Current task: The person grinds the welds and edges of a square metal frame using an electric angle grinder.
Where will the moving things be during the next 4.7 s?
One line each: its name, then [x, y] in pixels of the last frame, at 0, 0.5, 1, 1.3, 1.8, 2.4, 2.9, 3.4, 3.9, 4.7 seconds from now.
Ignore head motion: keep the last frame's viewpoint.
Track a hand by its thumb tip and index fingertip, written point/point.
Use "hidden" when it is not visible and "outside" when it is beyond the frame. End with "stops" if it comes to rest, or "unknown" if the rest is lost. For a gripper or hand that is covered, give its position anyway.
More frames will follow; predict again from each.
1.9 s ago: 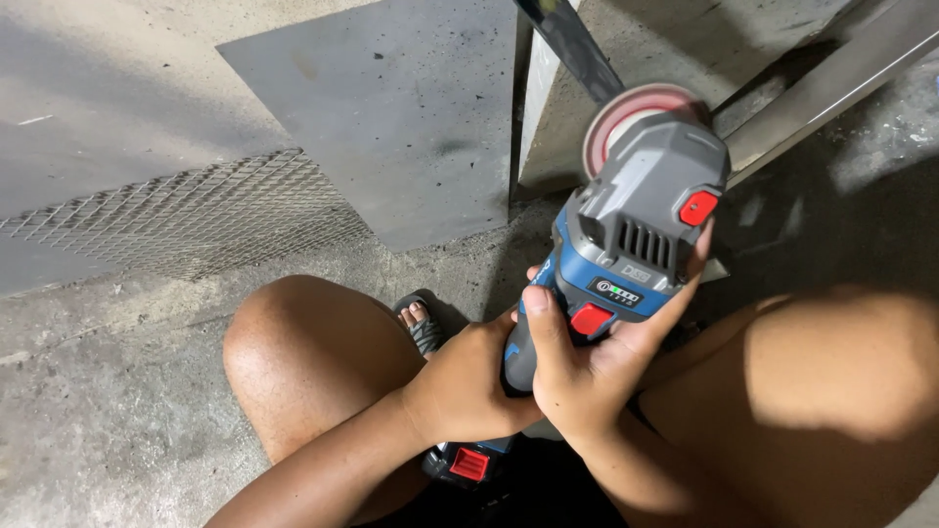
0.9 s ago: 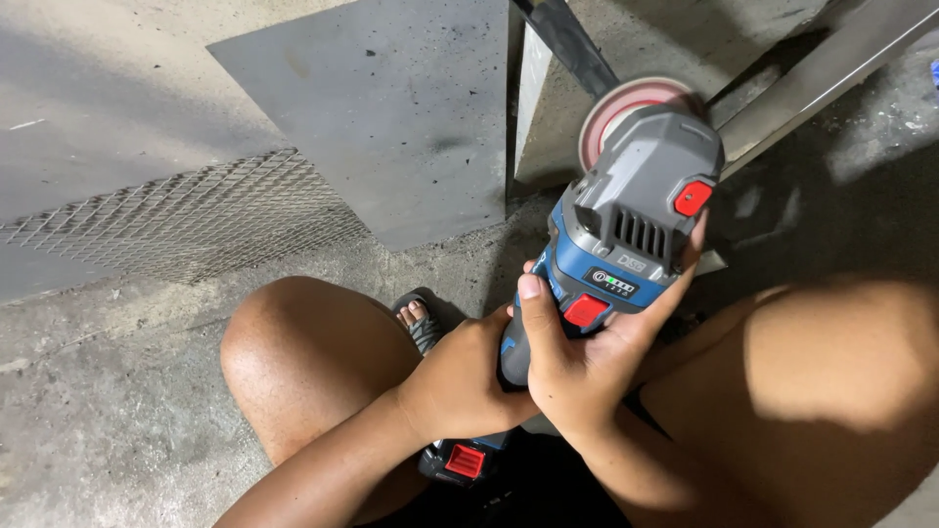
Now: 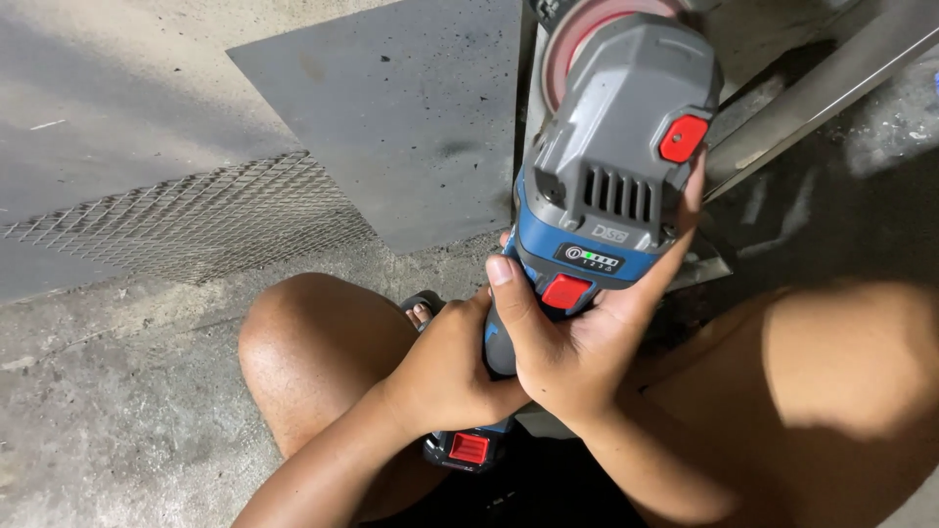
blue and gray angle grinder: [587, 227] [605, 258] [612, 257] [614, 255] [600, 248] [618, 268] [614, 254] [611, 244] [619, 257] [614, 247]
left hand: [529, 379]/[521, 324] [538, 400]/[533, 348] [543, 404]/[534, 342] [545, 400]/[532, 337] [536, 392]/[532, 334] [532, 398]/[524, 355] [546, 375]/[533, 341] [568, 361]/[565, 305] [565, 363]/[567, 334] [559, 364]/[563, 321]
right hand: [507, 267]/[680, 169] [532, 291]/[685, 212] [544, 293]/[689, 223] [549, 289]/[696, 223] [527, 282]/[693, 200] [668, 308]/[580, 213] [651, 283]/[576, 217] [634, 265]/[604, 207] [650, 288]/[587, 231] [645, 277]/[587, 224]

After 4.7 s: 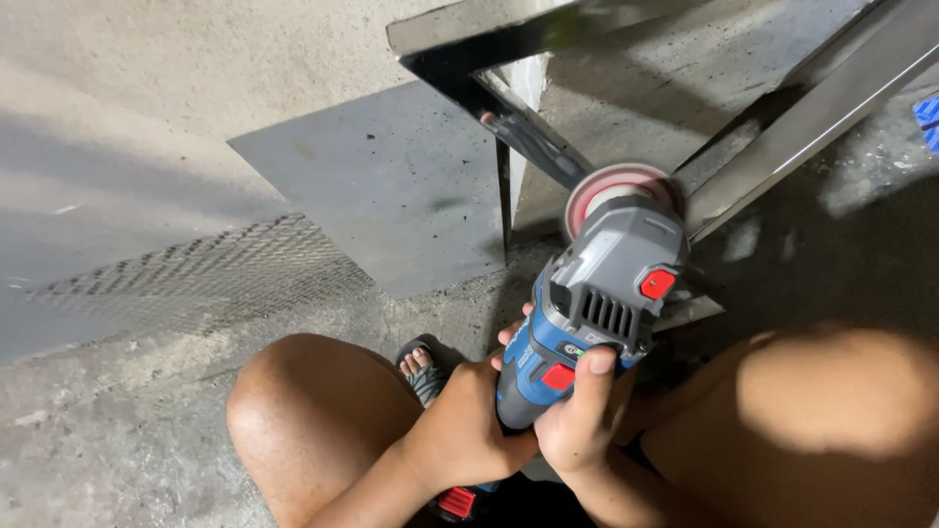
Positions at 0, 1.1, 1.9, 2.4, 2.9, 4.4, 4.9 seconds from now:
blue and gray angle grinder: [580, 318] [569, 312] [585, 307] [559, 305] [567, 306] [589, 305] [584, 305]
left hand: [535, 431]/[538, 388] [531, 429]/[531, 386] [530, 429]/[526, 401] [536, 422]/[530, 376] [537, 421]/[533, 377] [530, 426]/[521, 378] [532, 425]/[521, 370]
right hand: [604, 352]/[555, 294] [597, 348]/[539, 280] [619, 342]/[561, 278] [588, 342]/[536, 280] [598, 339]/[548, 276] [621, 339]/[558, 276] [616, 342]/[552, 271]

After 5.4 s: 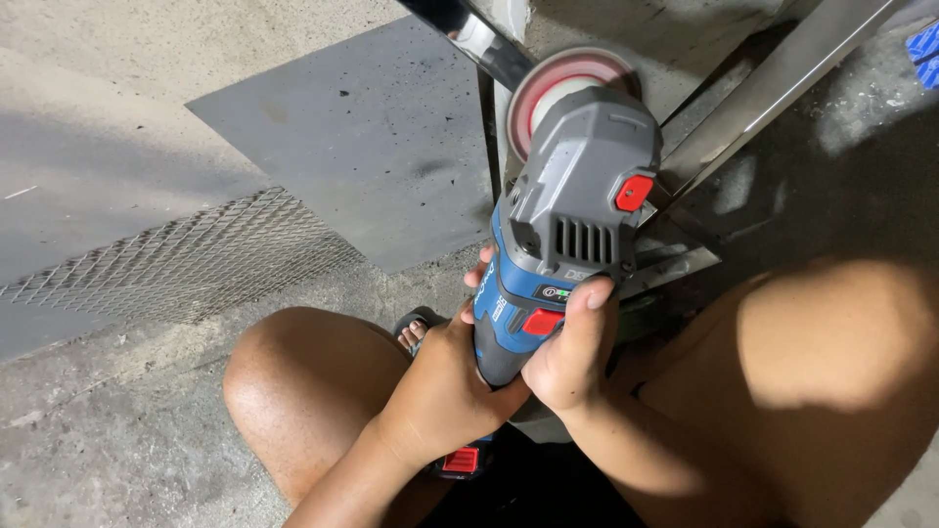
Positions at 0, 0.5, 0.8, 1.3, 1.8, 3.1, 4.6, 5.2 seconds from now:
blue and gray angle grinder: [560, 258] [568, 257] [577, 257] [585, 255] [572, 253] [626, 309] [598, 283] [606, 285]
left hand: [523, 382]/[504, 331] [523, 384]/[503, 330] [525, 387]/[506, 328] [527, 386]/[506, 328] [527, 385]/[506, 336] [601, 447]/[607, 376] [635, 435]/[649, 367] [635, 436]/[648, 366]
right hand: [603, 287]/[525, 221] [612, 284]/[529, 224] [620, 286]/[532, 228] [628, 284]/[542, 227] [609, 279]/[536, 221] [551, 358]/[680, 235] [553, 325]/[638, 197] [561, 330]/[645, 199]

